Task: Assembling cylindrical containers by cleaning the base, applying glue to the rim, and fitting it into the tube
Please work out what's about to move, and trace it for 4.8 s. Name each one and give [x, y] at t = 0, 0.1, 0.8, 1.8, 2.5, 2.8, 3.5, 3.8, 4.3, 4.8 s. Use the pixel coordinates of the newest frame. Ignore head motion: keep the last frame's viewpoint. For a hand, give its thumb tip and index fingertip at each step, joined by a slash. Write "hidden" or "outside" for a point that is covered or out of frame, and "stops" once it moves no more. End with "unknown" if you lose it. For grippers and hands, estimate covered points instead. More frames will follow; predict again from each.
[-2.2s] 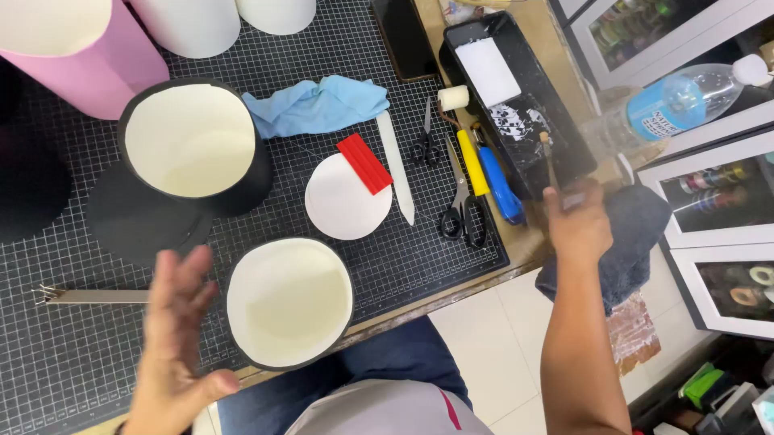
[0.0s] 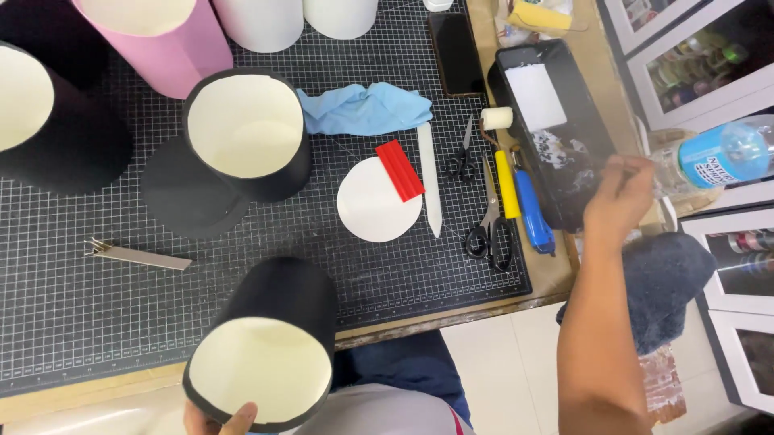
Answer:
black cylindrical container with white lining: [266, 348] [264, 344] [307, 307] [321, 276] [315, 265] [320, 257] [329, 241] [329, 245] [344, 252] [346, 242]
wooden-handled glue brush: [614, 176] [615, 179] [347, 278] [342, 268] [329, 261] [313, 264] [319, 233] [317, 247] [354, 243] [595, 228]
left hand: [251, 409]/[199, 361] [247, 408]/[213, 371] [217, 315]/[242, 271] [261, 272]/[269, 224] [274, 261]/[298, 217] [274, 250]/[303, 206] [286, 225]/[306, 182] [287, 229]/[308, 182] [307, 235]/[323, 180] [329, 209]/[345, 178]
right hand: [621, 163]/[620, 161] [633, 168]/[632, 166] [410, 260]/[396, 264] [369, 278]/[354, 274] [325, 286]/[310, 270] [318, 283]/[306, 267] [318, 253]/[310, 239] [321, 266]/[313, 253] [348, 259]/[350, 255] [645, 248]/[643, 238]

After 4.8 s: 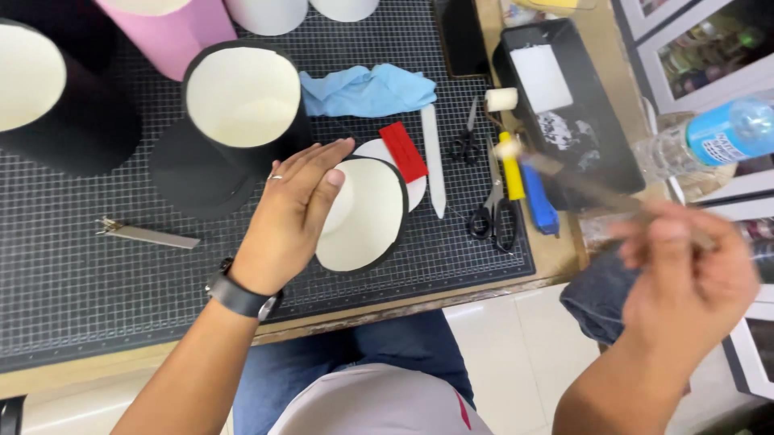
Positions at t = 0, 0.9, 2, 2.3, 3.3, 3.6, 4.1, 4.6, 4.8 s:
black cylindrical container with white lining: [354, 211] [361, 215] [342, 222] [341, 221] [345, 222] [346, 222] [352, 221] stops
wooden-handled glue brush: [601, 195] [613, 134] [329, 249] [330, 224] [333, 237] [342, 223] [353, 237] [364, 215] [357, 227]
left hand: [338, 176]/[353, 147] [336, 182]/[360, 157] [296, 167]/[350, 159] [304, 163]/[360, 158] [319, 157]/[373, 156] [332, 160]/[380, 156] [344, 154]/[388, 154] [353, 145]/[393, 150] [349, 144]/[389, 148]
right hand: [651, 211]/[649, 203] [611, 132]/[608, 128] [341, 254]/[331, 247] [336, 239]/[331, 231] [342, 247]/[339, 242] [349, 241]/[348, 236] [364, 244]/[372, 241] [370, 230]/[376, 228] [370, 234]/[373, 234]

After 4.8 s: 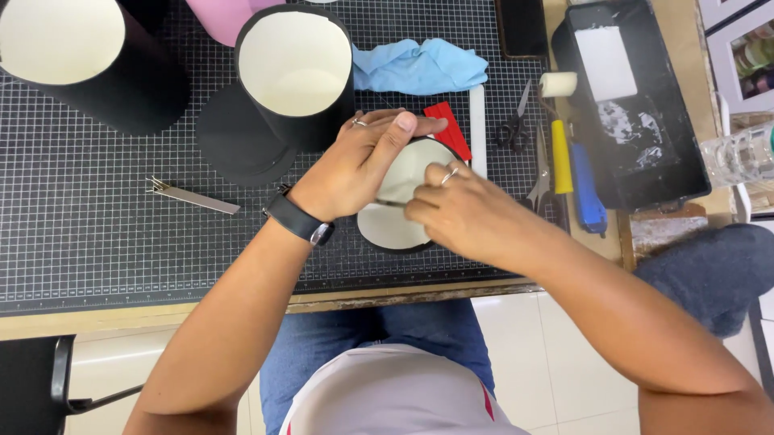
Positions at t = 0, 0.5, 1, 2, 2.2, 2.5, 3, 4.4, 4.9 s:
black cylindrical container with white lining: [400, 193] [403, 193] [400, 194] [409, 193] [413, 187] [417, 188] [415, 187] [427, 186] [420, 187]
wooden-handled glue brush: [398, 204] [389, 203] [414, 188] [410, 167] [404, 207] [412, 203] [426, 160] [655, 114] [660, 128]
left hand: [407, 114]/[443, 123] [416, 116]/[451, 126] [414, 114]/[449, 123] [417, 109]/[446, 118] [411, 107]/[441, 116] [421, 110]/[447, 117] [422, 106]/[449, 114] [421, 118]/[447, 120] [417, 120]/[448, 123]
right hand: [412, 212]/[413, 213] [405, 211]/[397, 206] [420, 200]/[418, 199] [428, 194]/[408, 180] [426, 211]/[408, 207] [439, 206]/[417, 203] [444, 187]/[429, 175] [664, 113]/[654, 110] [679, 123]/[676, 121]

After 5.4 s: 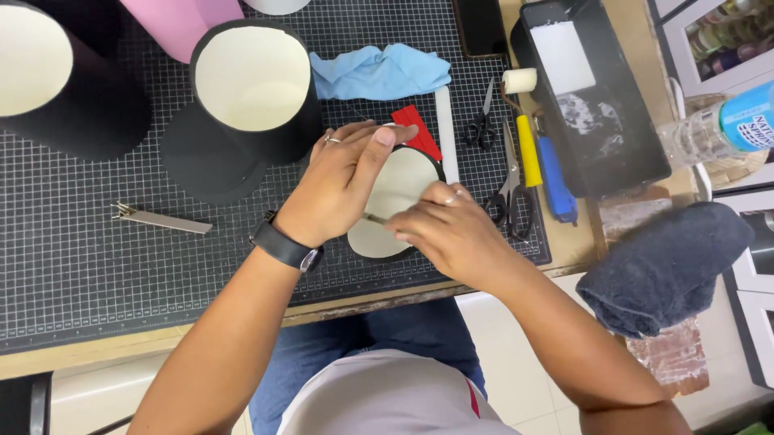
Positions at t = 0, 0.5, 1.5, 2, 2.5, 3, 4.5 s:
wooden-handled glue brush: [382, 221] [385, 201] [397, 182] [390, 188] [399, 197] [353, 218] [394, 181]
left hand: [384, 137]/[416, 133] [386, 139]/[419, 136] [398, 131]/[415, 143] [393, 126]/[414, 139] [385, 123]/[415, 130] [364, 120]/[404, 125] [370, 126]/[408, 133]
right hand: [402, 236]/[395, 224] [395, 219]/[390, 210] [399, 200]/[395, 194] [397, 206]/[389, 196] [399, 209]/[395, 203] [365, 231]/[349, 226] [403, 207]/[400, 212]

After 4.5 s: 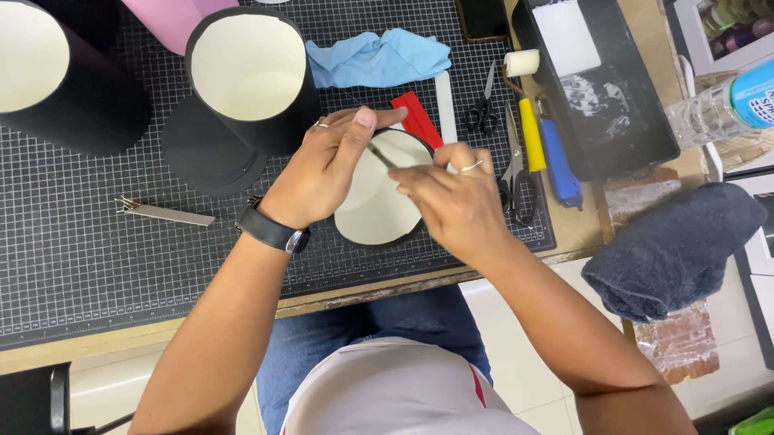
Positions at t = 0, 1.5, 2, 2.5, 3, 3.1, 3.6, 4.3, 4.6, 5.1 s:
black cylindrical container with white lining: [380, 187] [378, 178] [352, 207] [339, 229] [314, 241] [309, 246] [308, 247] stops
wooden-handled glue brush: [392, 167] [413, 194] [627, 149] [609, 151] stops
white paper disc: [399, 128] [399, 128] [399, 128] [381, 150] [380, 141] [380, 136] [375, 107] outside outside [30, 244]
red plastic squeegee: [417, 120] [417, 120] [417, 120] [402, 104] [437, 147] [438, 149] [454, 134] stops
left hand: [364, 110]/[404, 117] [363, 105]/[387, 106] [314, 165]/[334, 146] [295, 194]/[311, 165] [266, 210]/[282, 177] [263, 213]/[280, 181] [270, 204]/[287, 182] [256, 201]/[239, 166] [242, 206]/[209, 158] [200, 223]/[194, 183]
right hand: [402, 193]/[399, 198] [443, 202]/[428, 195] [629, 166]/[628, 157] [395, 174]/[372, 143] [405, 166]/[387, 104] [404, 162]/[386, 106] [397, 112]/[399, 78] [341, 157]/[364, 115] [279, 250]/[270, 165] [323, 241]/[325, 228]

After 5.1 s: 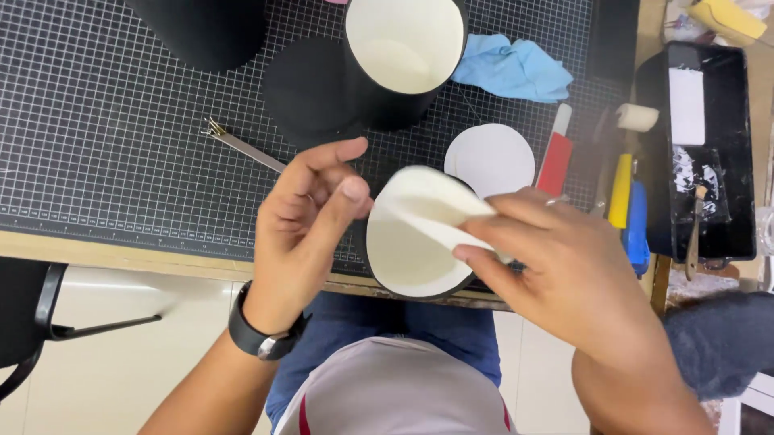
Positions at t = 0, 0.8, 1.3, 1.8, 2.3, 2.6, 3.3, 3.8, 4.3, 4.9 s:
black cylindrical container with white lining: [422, 243] [423, 228] [428, 224] [427, 222] [428, 220] [426, 218] stops
white paper disc: [438, 210] [388, 192] [398, 181] [395, 187] [400, 182] [398, 174] [394, 178] [400, 185] [401, 169] [404, 176]
left hand: [360, 188]/[360, 142] [383, 199]/[394, 169] [385, 197]/[395, 165] [386, 197]/[395, 165] [388, 196]/[396, 163] [385, 196]/[393, 162] [385, 193]/[392, 161] stops
right hand: [460, 243]/[458, 229] [431, 240]/[420, 244] [423, 242]/[409, 243] [394, 273]/[398, 227] [417, 234]/[396, 228] [414, 233]/[396, 225] [426, 232]/[417, 230] [427, 245]/[411, 238] [413, 227]/[395, 226] [433, 236]/[401, 232]

